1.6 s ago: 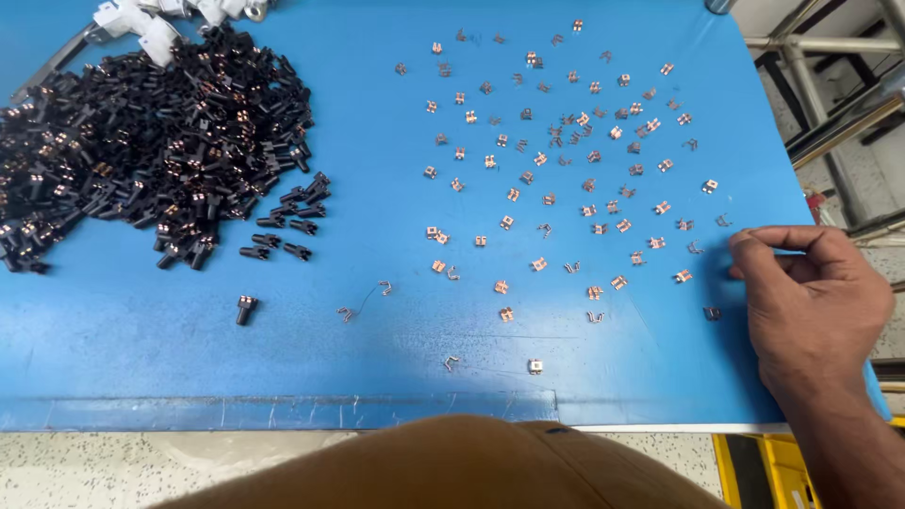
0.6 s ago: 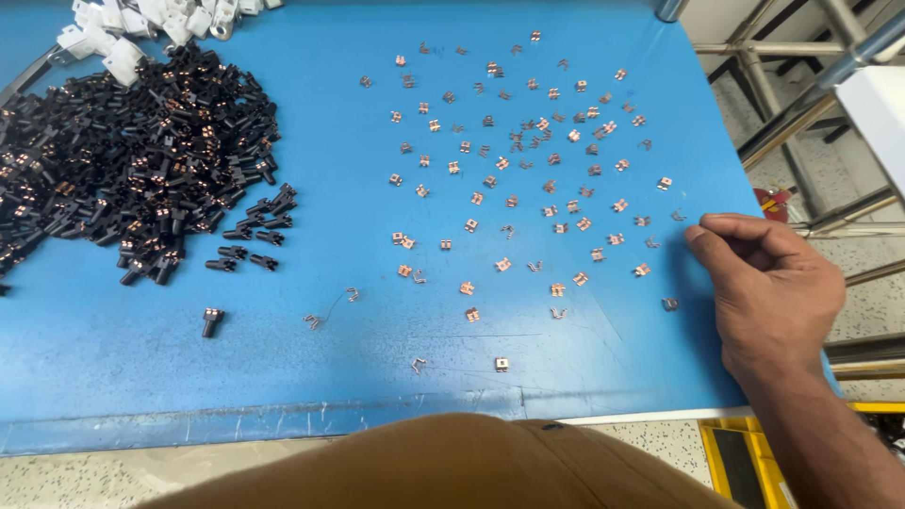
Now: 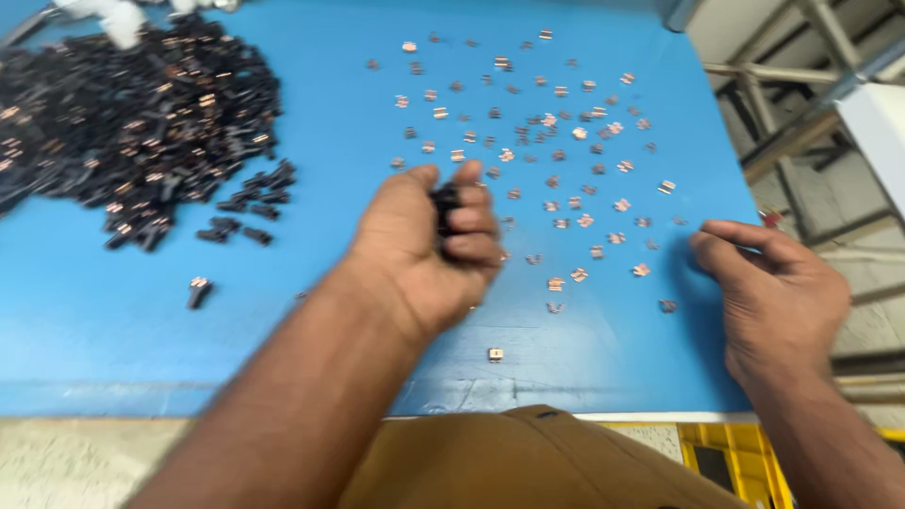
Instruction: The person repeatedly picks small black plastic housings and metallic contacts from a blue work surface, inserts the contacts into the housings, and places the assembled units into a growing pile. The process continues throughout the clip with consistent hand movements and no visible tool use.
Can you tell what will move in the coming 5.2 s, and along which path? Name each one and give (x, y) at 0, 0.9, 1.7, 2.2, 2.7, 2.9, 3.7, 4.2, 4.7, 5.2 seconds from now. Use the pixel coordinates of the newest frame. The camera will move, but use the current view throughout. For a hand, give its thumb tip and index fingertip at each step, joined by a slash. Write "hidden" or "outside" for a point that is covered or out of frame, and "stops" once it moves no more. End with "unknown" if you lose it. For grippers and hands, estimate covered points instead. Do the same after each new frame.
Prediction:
handful of black plastic housings: (447, 215) (464, 217) (475, 257) (463, 278) (459, 288) (395, 272) (148, 241) (271, 235) (303, 259) (316, 291)
black plastic housing: hidden hidden (515, 209) (519, 231) (510, 240) (452, 147) (294, 102) stops
black plastic housing: hidden hidden hidden hidden hidden hidden hidden (249, 180) (288, 195) (313, 218)
small copper contact: hidden hidden (532, 187) (540, 216) hidden hidden hidden hidden hidden hidden
small copper contact: (372, 64) (372, 64) (372, 64) (372, 64) (372, 64) (372, 64) (413, 61) (397, 91) (373, 135) (336, 202)
left hand: (445, 139)/(485, 140) (475, 129)/(489, 157) (503, 205)/(534, 183) (505, 235)/(524, 225) (503, 244)/(531, 218) (410, 211)/(413, 222) (107, 170)/(165, 178) (247, 162)/(272, 197) (271, 181)/(307, 202) (301, 208)/(322, 233)
right hand: (702, 243)/(712, 228) (703, 223)/(721, 211) (556, 201)/(554, 169) (570, 217)/(556, 171) (544, 235)/(519, 210) (494, 143)/(483, 123) (409, 59)/(424, 56) (409, 115)/(419, 96) (361, 166)/(361, 150) (344, 213)/(341, 177)

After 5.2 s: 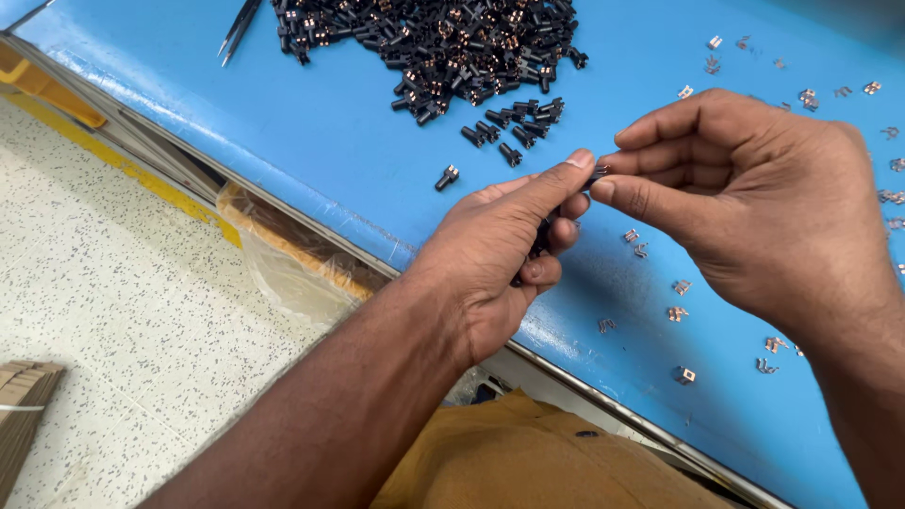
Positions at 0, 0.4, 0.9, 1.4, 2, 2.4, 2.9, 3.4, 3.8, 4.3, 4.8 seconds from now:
handful of black plastic housings: (542, 238) (542, 250) (527, 241) (554, 244) (549, 263) (530, 261) (522, 258) (514, 256) (486, 254) (512, 250) (541, 225)
black plastic housing: (595, 174) (607, 136) (573, 101) stops
black plastic housing: hidden hidden (540, 212) (574, 229) (576, 217) (578, 208) (600, 244) (589, 95) stops
small copper contact: (686, 92) hidden hidden hidden (640, 105) (600, 159) (610, 209) hidden hidden hidden hidden
small copper contact: (714, 42) (714, 42) (714, 42) (714, 42) (714, 42) (714, 42) (714, 42) (714, 42) (700, 66) (677, 104) (644, 159)
left hand: (580, 159)/(576, 190) (550, 189)/(570, 219) (542, 180)/(556, 189) (581, 181)/(596, 187) (589, 197)/(592, 201) (578, 197)/(586, 182) (594, 242)/(586, 233) (530, 227)/(545, 183) (497, 217)/(502, 177) (513, 216)/(531, 179) (549, 174)/(556, 163)
right hand: (616, 183)/(627, 148) (632, 143)/(641, 127) (668, 80)/(684, 67) (652, 110)/(656, 106) (642, 117)/(651, 99) (634, 169)/(608, 155) (629, 229)/(617, 212) (606, 86)/(617, 77) (726, 31)/(731, 36) (703, 22)/(725, 23) (672, 162)/(681, 138)

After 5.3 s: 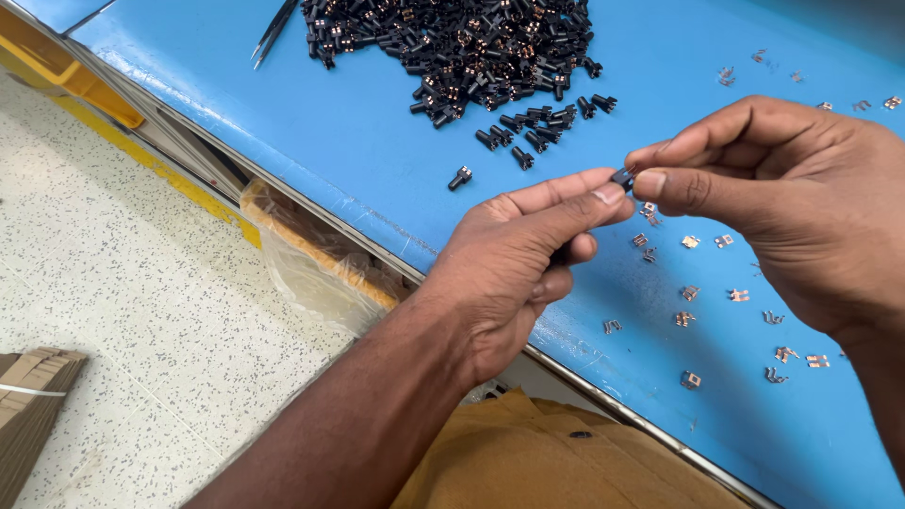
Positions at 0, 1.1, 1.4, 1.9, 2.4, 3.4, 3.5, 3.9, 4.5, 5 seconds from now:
handful of black plastic housings: (560, 254) (521, 259) (546, 274) (517, 237) (526, 224) (545, 196) (527, 207) (542, 235) (548, 220) hidden
black plastic housing: (622, 178) (615, 73) stops
black plastic housing: hidden (501, 215) (542, 219) (550, 179) (585, 147) (627, 52) stops
black plastic housing: hidden hidden hidden hidden hidden hidden hidden hidden (560, 164) (588, 178)
small copper contact: (725, 76) hidden hidden hidden (605, 139) hidden hidden hidden hidden hidden
small copper contact: hidden hidden hidden hidden hidden hidden hidden hidden (681, 125) (638, 177)
left hand: (608, 199)/(621, 187) (552, 209)/(529, 246) (586, 216)/(583, 234) (558, 151)/(560, 173) (584, 113)/(584, 149) (563, 127)/(581, 127) (545, 166)/(552, 155) (530, 184)/(575, 180) (528, 117)/(587, 151) (579, 135)/(584, 192)
right hand: (663, 183)/(668, 161) (715, 48)/(736, 40) (719, 59)/(736, 58) (700, 85)/(705, 82) (630, 159)/(645, 132) (644, 63)/(656, 49) (697, 45)/(711, 35) (717, 72)/(737, 71) (720, 128)/(718, 113) (653, 196)/(670, 166)

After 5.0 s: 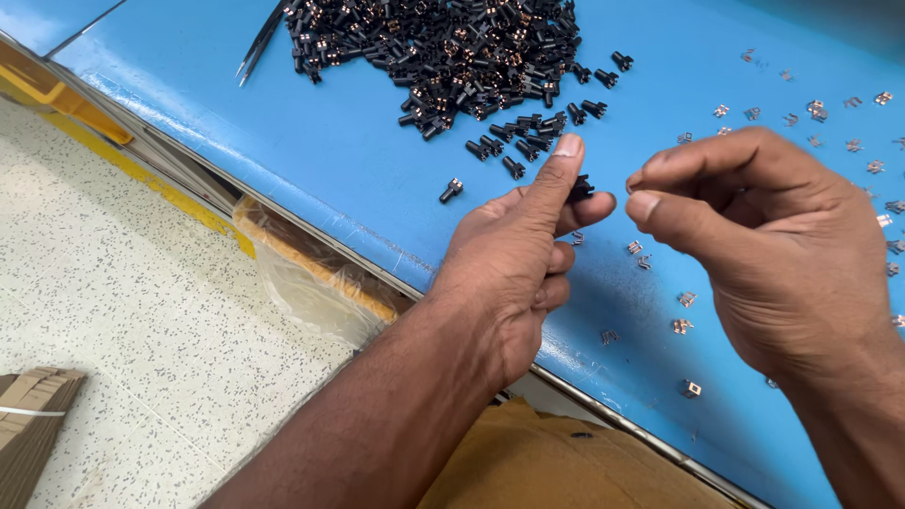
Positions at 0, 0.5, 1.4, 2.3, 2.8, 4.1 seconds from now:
handful of black plastic housings: hidden hidden hidden (540, 260) (548, 270) (539, 241)
black plastic housing: (580, 188) (577, 197) (534, 204) (485, 187) stops
small copper contact: (631, 185) (591, 192) hidden hidden hidden hidden
small copper contact: hidden hidden hidden hidden (637, 194) (580, 208)
left hand: (569, 145)/(576, 201) (569, 139)/(579, 200) (494, 170)/(542, 223) (546, 221)/(556, 207) (548, 231)/(566, 237) (541, 196)/(561, 203)
right hand: (646, 205)/(662, 173) (608, 212)/(616, 172) (566, 223)/(568, 198) (667, 161)/(692, 150) (648, 196)/(668, 195) (611, 223)/(614, 198)

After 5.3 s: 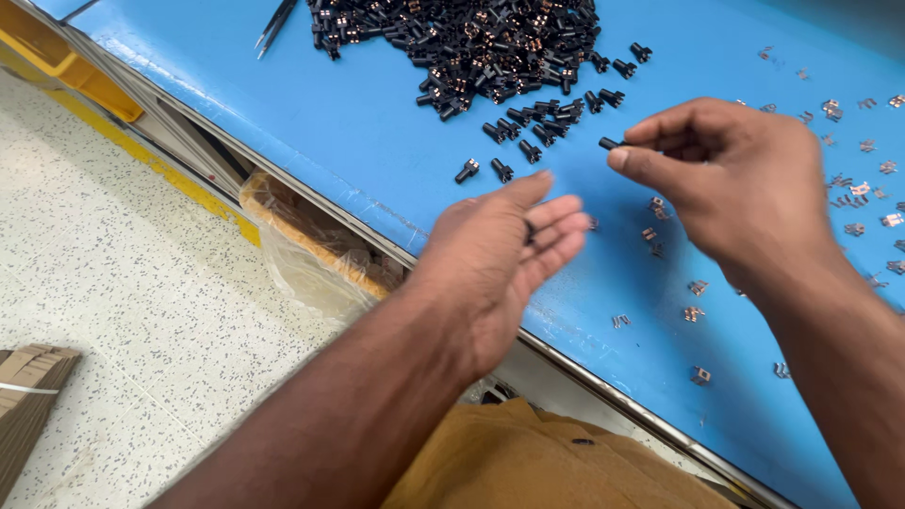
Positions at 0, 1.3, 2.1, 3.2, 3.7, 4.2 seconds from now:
black plastic housing: (611, 144) (586, 135) stops
black plastic housing: hidden (602, 167) (633, 207) (627, 100) stops
black plastic housing: hidden hidden hidden hidden (594, 194) (614, 213)
small copper contact: hidden hidden hidden (705, 121) (609, 199) (625, 214)
left hand: (540, 175)/(559, 195) (601, 183)/(600, 177) (628, 211)/(590, 177) (635, 193)/(639, 179) (588, 201)/(585, 194) (605, 217)/(613, 206)
right hand: (622, 158)/(636, 144) (669, 157)/(672, 129) (670, 213)/(659, 198) (708, 125)/(719, 118) (647, 206)/(636, 192) (643, 231)/(653, 205)

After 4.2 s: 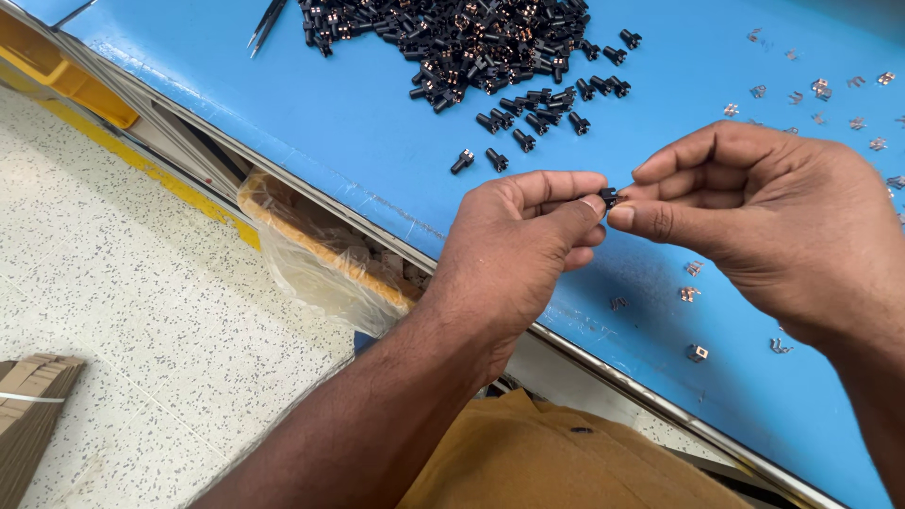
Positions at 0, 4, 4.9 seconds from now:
black plastic housing: (608, 197) (641, 63) (641, 63)
right hand: (638, 213)/(647, 187) outside (775, 207)/(779, 183)

